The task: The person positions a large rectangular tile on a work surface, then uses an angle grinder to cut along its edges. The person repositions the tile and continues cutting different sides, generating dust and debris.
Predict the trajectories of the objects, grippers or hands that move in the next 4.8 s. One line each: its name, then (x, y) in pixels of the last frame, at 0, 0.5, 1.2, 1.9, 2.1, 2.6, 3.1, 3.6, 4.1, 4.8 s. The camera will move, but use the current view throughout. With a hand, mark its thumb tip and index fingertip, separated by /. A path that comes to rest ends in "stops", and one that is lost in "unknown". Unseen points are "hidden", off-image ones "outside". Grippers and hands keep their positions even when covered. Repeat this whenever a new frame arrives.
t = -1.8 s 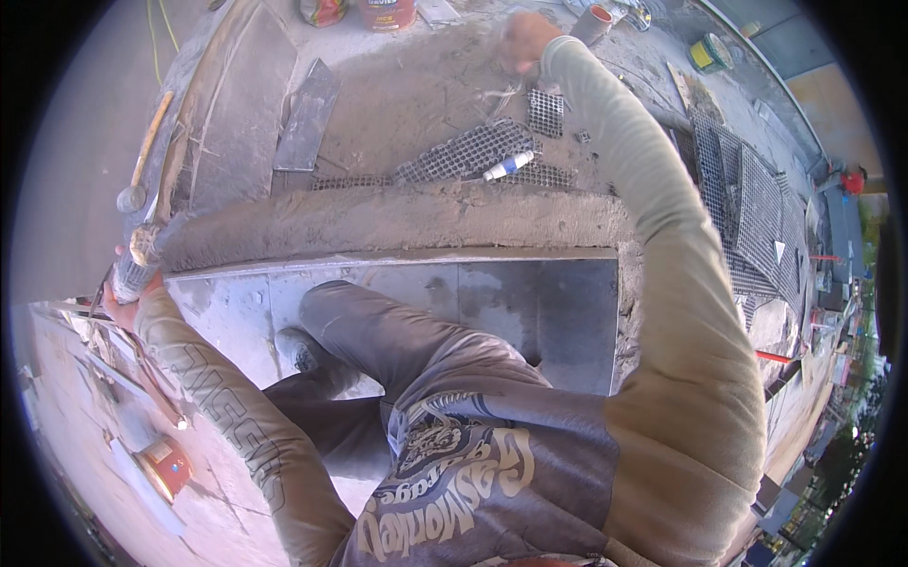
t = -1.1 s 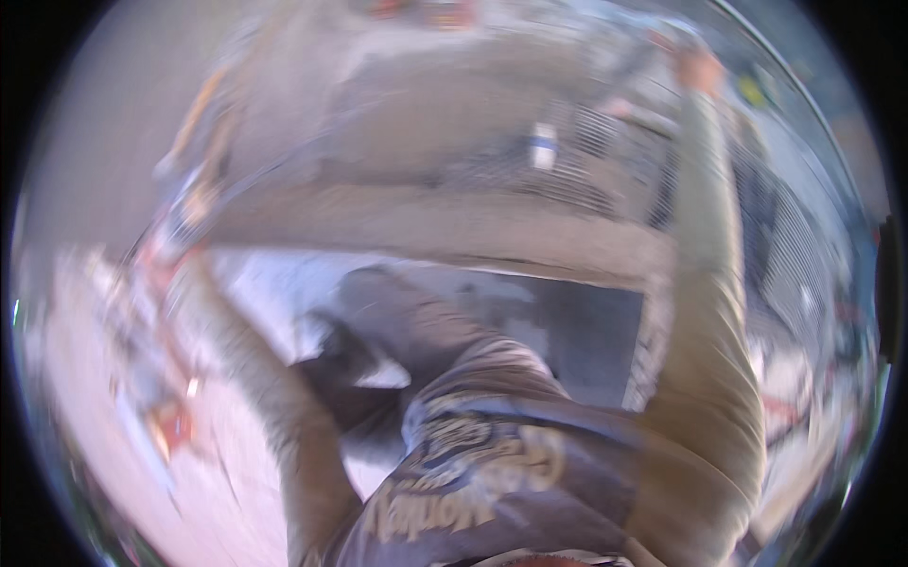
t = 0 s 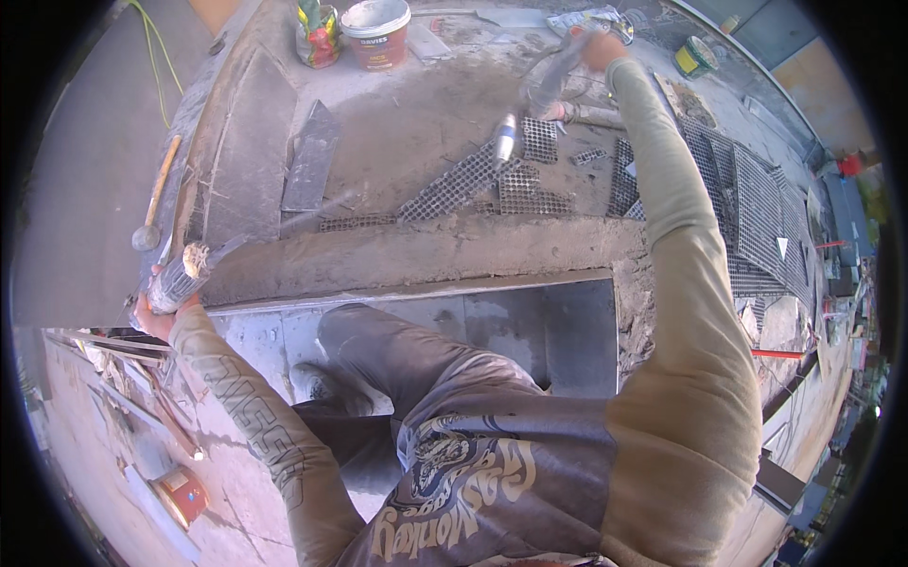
orange and grey angle grinder: (173, 281) (168, 287) (167, 280) (166, 287) (169, 283) (176, 285) (178, 293) (168, 274) (179, 280) (217, 295)
grey power cord with blue and white plug: (539, 68) (535, 47) (539, 65) (498, 110) (522, 89) (392, 163) (432, 161) (272, 188) (410, 149) (404, 173)
left hand: (142, 293)/(148, 276) (138, 297)/(144, 282) (137, 288)/(143, 272) (135, 290)/(148, 269) (139, 286)/(149, 269) (141, 292)/(144, 282) (148, 302)/(151, 291) (141, 293)/(146, 271) (143, 301)/(146, 289) (179, 301)/(186, 296)
right hand: (586, 29)/(587, 25) (571, 4)/(566, 3) (593, 15)/(586, 16) (560, 52)/(554, 45) (559, 38)/(560, 38) (580, 36)/(601, 34) (472, 47)/(466, 50) (302, 215)/(284, 183) (466, 131)/(472, 121) (505, 128)/(504, 117)

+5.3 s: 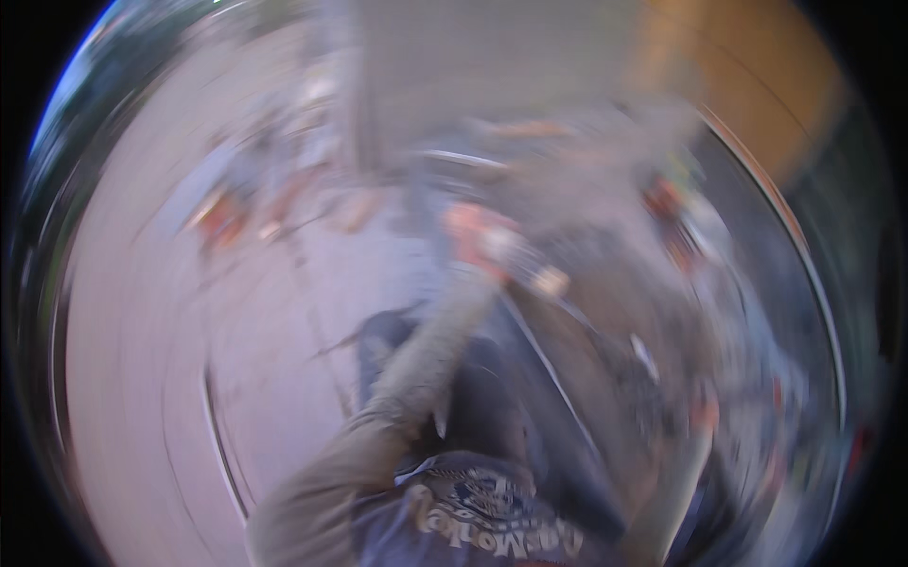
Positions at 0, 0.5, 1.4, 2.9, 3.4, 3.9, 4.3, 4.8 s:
orange and grey angle grinder: (508, 251) (477, 238) (478, 235) stops
grey power cord with blue and white plug: (617, 340) (662, 378) (693, 335) (687, 349) (663, 376) (682, 386) (697, 356) (693, 355)
left hand: (472, 212)/(476, 214) (468, 207)/(469, 204) (463, 203)/(469, 202) (456, 203)/(451, 201) (456, 198)/(450, 197) (457, 198)/(448, 196) (466, 201)/(456, 197) (466, 202)/(462, 200)
right hand: (693, 387)/(698, 379) (702, 390)/(705, 389) (744, 340)/(749, 333) (733, 365)/(734, 355) (710, 358)/(716, 343) (730, 326)/(726, 325) (756, 340)/(745, 339) (766, 344)/(756, 341)

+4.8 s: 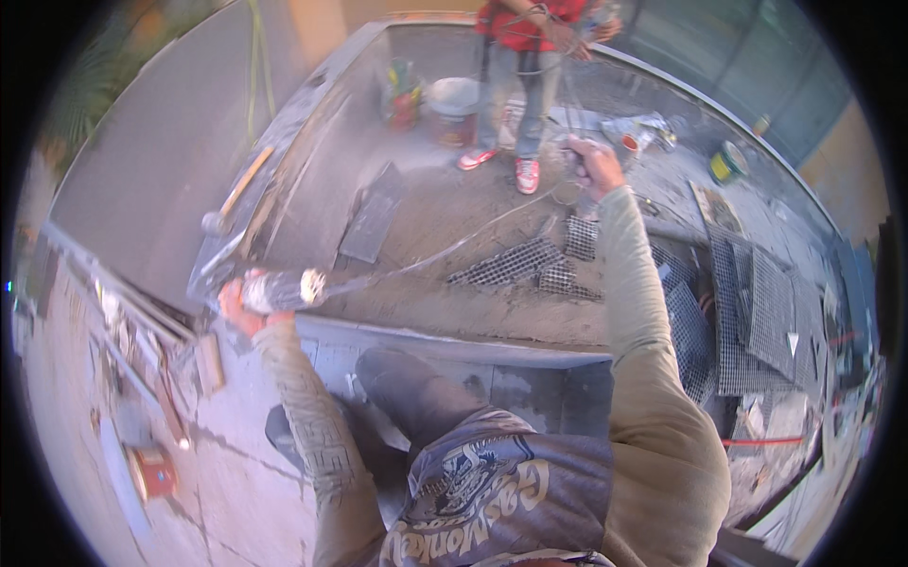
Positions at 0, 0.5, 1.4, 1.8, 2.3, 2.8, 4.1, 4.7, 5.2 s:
orange and grey angle grinder: (270, 292) (287, 282) (293, 271) (281, 278) (285, 274) (294, 268) (292, 274) (301, 275) (302, 277)
grey power cord with blue and white plug: (518, 208) (503, 194) stops
left hand: (238, 284)/(236, 285) (252, 271)/(256, 271) (266, 261)/(269, 259) (256, 272)/(262, 250) (259, 272)/(267, 257) (264, 258)/(280, 244) (272, 261)/(280, 256) (275, 261)/(283, 255) (285, 263)/(285, 257)
right hand: (578, 138)/(567, 145) (552, 126)/(556, 121) (354, 271)/(321, 235) (336, 284)/(319, 260) (330, 288)/(309, 243) (339, 289)/(331, 255) (338, 291)/(329, 264) (345, 291)/(333, 260) (351, 295)/(340, 265)

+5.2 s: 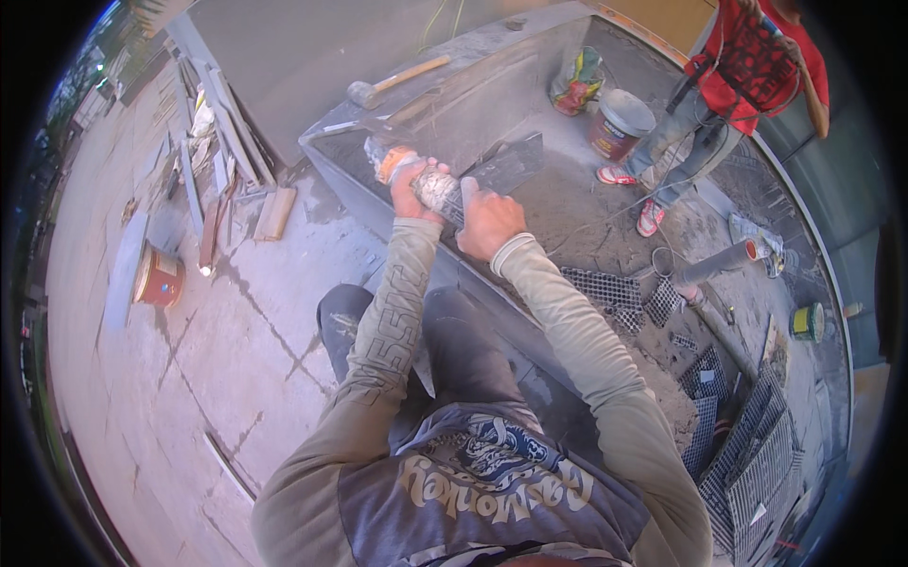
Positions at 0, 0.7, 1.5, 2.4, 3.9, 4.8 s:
orange and grey angle grinder: (430, 186) (436, 183) (434, 192) (450, 174) (497, 187) (427, 171)
grey power cord with blue and white plug: (631, 213) (631, 213) (631, 213) hidden hidden (599, 248)
left hand: (418, 165)/(420, 159) (439, 162)/(442, 161) (419, 168)/(430, 167) (468, 153)/(479, 150) (515, 165)/(518, 156) (411, 140)/(410, 138)
right hand: (469, 228)/(474, 195) (473, 231)/(483, 197) (472, 240)/(478, 207) (459, 215)/(477, 195) (515, 228)/(522, 227) (599, 255)/(608, 218)

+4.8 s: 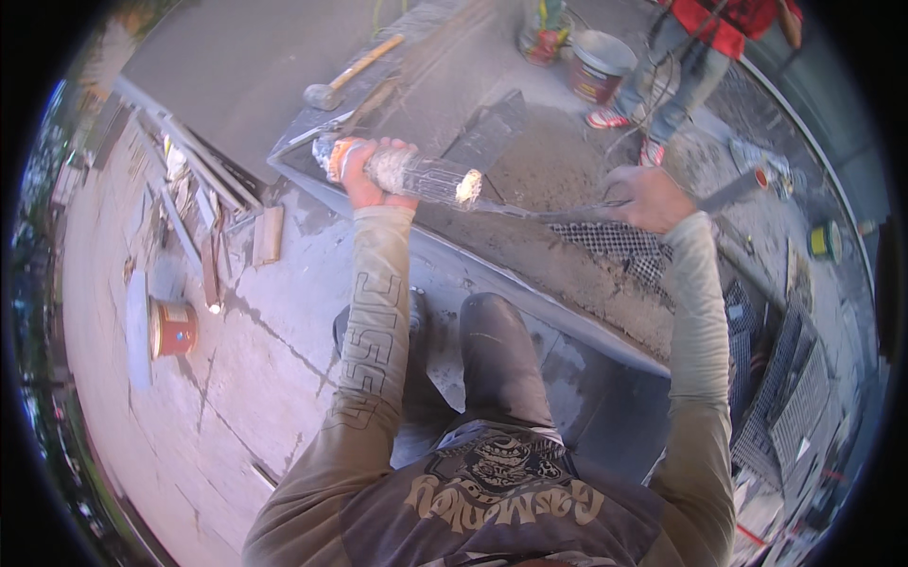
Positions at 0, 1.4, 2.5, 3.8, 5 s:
orange and grey angle grinder: (397, 172) (458, 152) (528, 150) (535, 87) (631, 72)
wooden-handled rubber mallet: (350, 72) (350, 72) (350, 72) (367, 87) (234, 204)
grey power cord with blue and white plug: (603, 210) (531, 266) (578, 253) (578, 215) (662, 346)
left hand: (371, 143)/(371, 142) (419, 140)/(443, 124) (468, 160)/(478, 168) (333, 102)/(339, 100) (274, 145)/(277, 172)
right hand: (604, 222)/(607, 178) (492, 210)/(488, 186) (544, 208)/(543, 193) (537, 126)/(562, 120) (641, 142)/(634, 151)

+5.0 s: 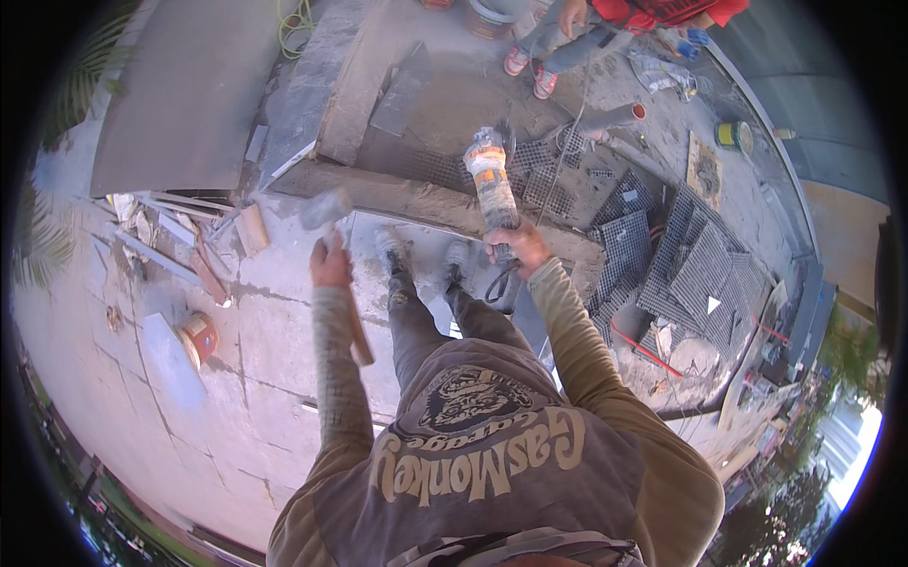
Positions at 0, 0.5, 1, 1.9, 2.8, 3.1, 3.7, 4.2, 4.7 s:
orange and grey angle grinder: (494, 191) (490, 195) (567, 161) (728, 280) (635, 249) (604, 223) (590, 215) (594, 219) (613, 214)
wooden-handled rubber mallet: (340, 269) (361, 271) (332, 363) (515, 187) (412, 270) (401, 259) (446, 227) (389, 267) (357, 344)
grey power cord with blue and white plug: (499, 288) (505, 289) (556, 285) (652, 278) (581, 312) (562, 305) (553, 307) (560, 307) (532, 255)
left hand: (336, 231)/(341, 241) (358, 233)/(357, 236) (331, 328)/(327, 335) (525, 153)/(519, 150) (415, 228)/(407, 234) (398, 225)/(387, 229) (442, 192)/(433, 193) (399, 240)/(386, 241) (361, 321)/(350, 319)
right hand: (491, 237)/(491, 229) (491, 254)/(491, 234) (514, 220)/(522, 198) (692, 273)/(697, 264) (601, 280)/(604, 273) (577, 259)/(578, 252) (565, 258)/(566, 251) (569, 260)/(570, 254) (584, 247)/(585, 246)

